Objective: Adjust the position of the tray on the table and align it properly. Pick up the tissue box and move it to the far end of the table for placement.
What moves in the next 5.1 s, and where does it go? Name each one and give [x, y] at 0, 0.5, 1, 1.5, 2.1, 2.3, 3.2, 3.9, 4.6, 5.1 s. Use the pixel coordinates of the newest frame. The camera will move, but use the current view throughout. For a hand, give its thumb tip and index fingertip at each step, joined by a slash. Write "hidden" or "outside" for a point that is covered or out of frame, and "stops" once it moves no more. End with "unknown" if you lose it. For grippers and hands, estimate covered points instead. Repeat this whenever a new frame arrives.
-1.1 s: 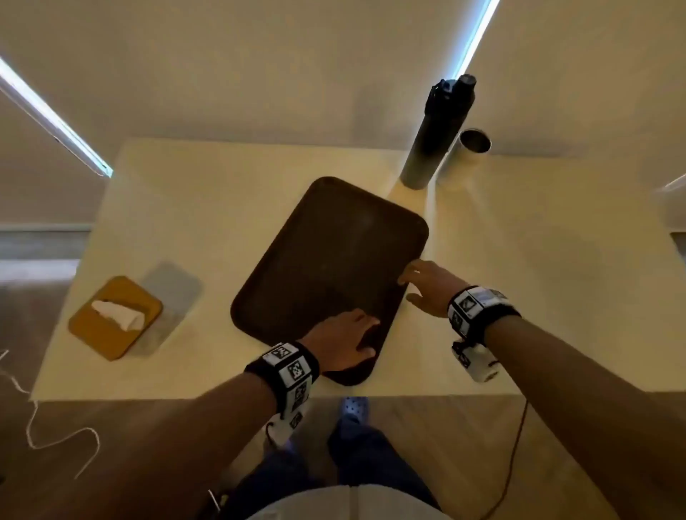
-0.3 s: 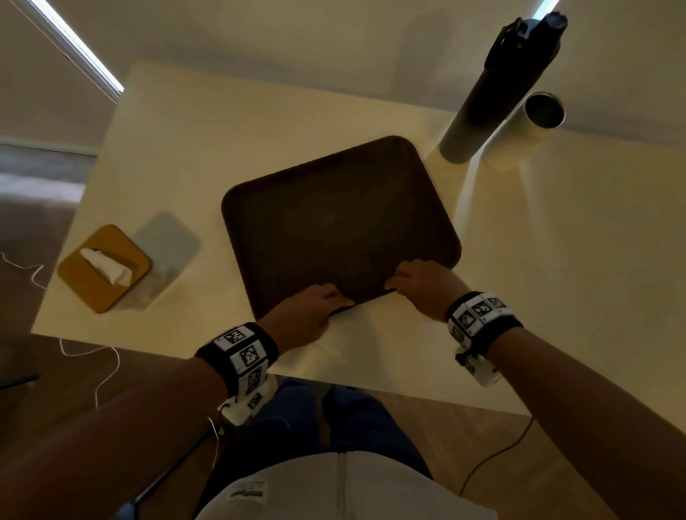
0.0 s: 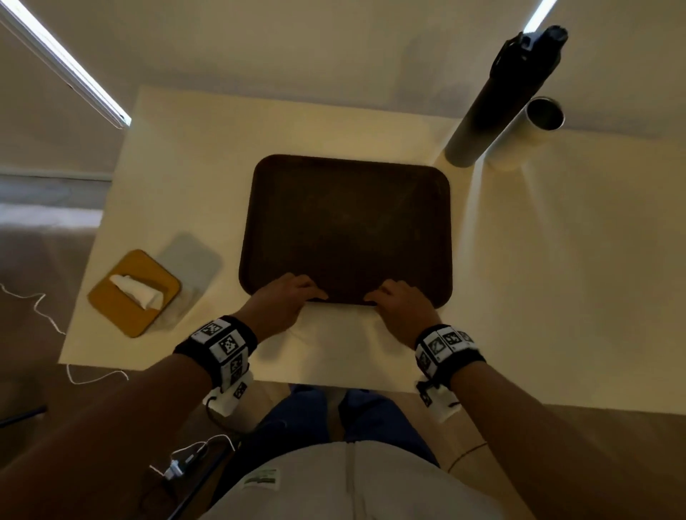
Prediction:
dark brown tray: [348, 231] [351, 232] [349, 224] [339, 191] [340, 182] [340, 183] [340, 181] stops
tissue box with yellow lid: [135, 293] [135, 293] [135, 293] [135, 293] [135, 293] [135, 293] [135, 293] [135, 293] [147, 287] [160, 137]
left hand: [302, 303]/[325, 295] [288, 299]/[243, 249] [284, 288]/[241, 241] [275, 250]/[237, 209] [276, 240]/[239, 198] [275, 240]/[238, 199] [272, 236]/[236, 196] [112, 328]/[79, 262] [103, 314]/[124, 257] [123, 158]/[138, 121]
right hand: [384, 314]/[370, 299] [404, 312]/[456, 279] [409, 298]/[447, 263] [392, 257]/[433, 227] [392, 250]/[430, 222] [392, 250]/[431, 221] [393, 247]/[433, 220] [180, 304]/[186, 243] [148, 321]/[162, 251] [167, 167]/[178, 110]

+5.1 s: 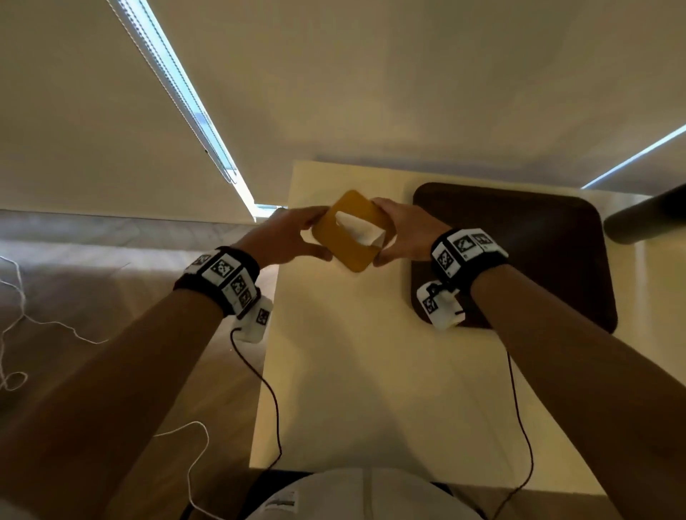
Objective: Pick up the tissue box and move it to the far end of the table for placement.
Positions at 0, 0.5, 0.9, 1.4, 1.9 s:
tissue box with yellow lid: [354, 231] [357, 194] [356, 196] [355, 189] [352, 192]
left hand: [332, 260]/[332, 214] [335, 220]/[338, 183] [326, 221]/[341, 161] [331, 220]/[341, 159] [333, 227]/[325, 169]
right hand: [373, 267]/[372, 202] [375, 223]/[375, 171] [350, 239]/[396, 192] [351, 223]/[389, 181] [362, 228]/[382, 180]

